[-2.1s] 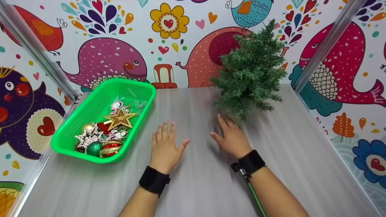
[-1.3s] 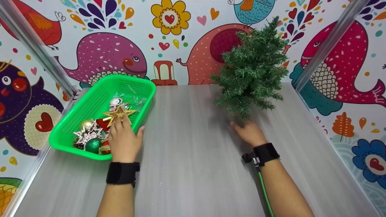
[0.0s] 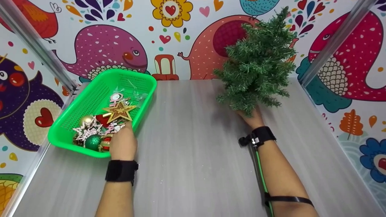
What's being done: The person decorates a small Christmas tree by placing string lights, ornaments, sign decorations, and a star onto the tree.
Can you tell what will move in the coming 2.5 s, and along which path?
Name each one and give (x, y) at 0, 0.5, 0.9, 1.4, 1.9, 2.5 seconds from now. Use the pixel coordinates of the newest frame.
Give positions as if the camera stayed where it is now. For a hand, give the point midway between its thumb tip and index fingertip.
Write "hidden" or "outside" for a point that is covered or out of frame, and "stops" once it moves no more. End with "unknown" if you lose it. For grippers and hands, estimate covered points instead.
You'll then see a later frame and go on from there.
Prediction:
small Christmas tree: (256, 68) (256, 67) (257, 66) (257, 67) (258, 71) (256, 79)
left hand: (129, 131) (131, 132) (132, 131) (131, 132) (133, 133) (137, 132)
right hand: (243, 107) (239, 107) (242, 108) (241, 107) (243, 112) (245, 122)

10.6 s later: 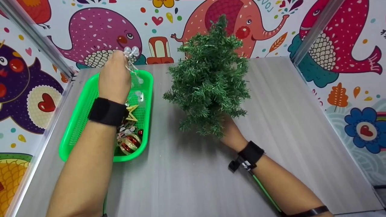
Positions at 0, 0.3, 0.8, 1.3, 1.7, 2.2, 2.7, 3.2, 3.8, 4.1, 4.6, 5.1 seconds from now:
string lights: (133, 63) (138, 63) (176, 109) (213, 149) (217, 164) (212, 152) (220, 149) (224, 149) (228, 150) (230, 155) (230, 149) (237, 148)
left hand: (124, 62) (132, 60) (174, 103) (214, 146) (226, 159) (213, 145) (201, 161) (190, 156) (193, 164) (193, 168) (178, 166) (158, 165)
right hand: (214, 125) (223, 132) (218, 144) (213, 136) (201, 149) (207, 151) (220, 150) (233, 151) (241, 147) (249, 134) (268, 122) (306, 111)

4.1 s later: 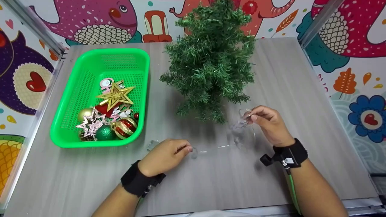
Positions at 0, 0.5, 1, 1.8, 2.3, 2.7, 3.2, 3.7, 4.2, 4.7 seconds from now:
string lights: (229, 142) (230, 135) (237, 134) (236, 138) (238, 141) (260, 142) (267, 132) (243, 132) (242, 130) (254, 126)
left hand: (191, 154) (175, 151) (155, 151) (145, 152) (157, 151) (187, 151) (193, 138) (185, 118) (178, 110) (184, 103)
right hand: (250, 121) (271, 108) (312, 98) (312, 107) (271, 107) (194, 145) (210, 135) (231, 119) (230, 121) (248, 97)

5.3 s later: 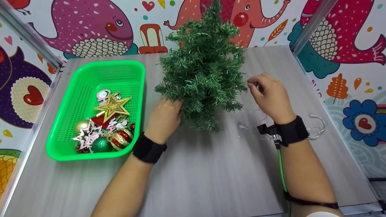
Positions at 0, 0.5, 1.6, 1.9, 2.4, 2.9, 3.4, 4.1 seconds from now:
string lights: (252, 121) (251, 121) (251, 116) (252, 116) (255, 119) (263, 127) (266, 123) (276, 122)
left hand: (180, 109) (182, 114) (192, 122) (186, 123) (235, 132) (252, 109) (247, 113) (241, 107)
right hand: (248, 87) (246, 86) (247, 76) (245, 78) (249, 89) (257, 114) (266, 120) (284, 128)

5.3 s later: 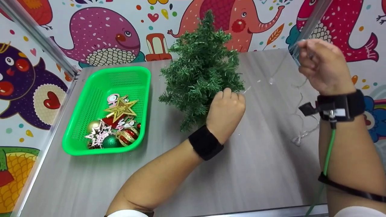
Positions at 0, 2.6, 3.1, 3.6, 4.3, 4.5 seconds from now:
string lights: (277, 72) (253, 98) (252, 88) (253, 66) (252, 39) (251, 32)
left hand: (236, 102) (196, 50) (191, 52) (178, 51) stops

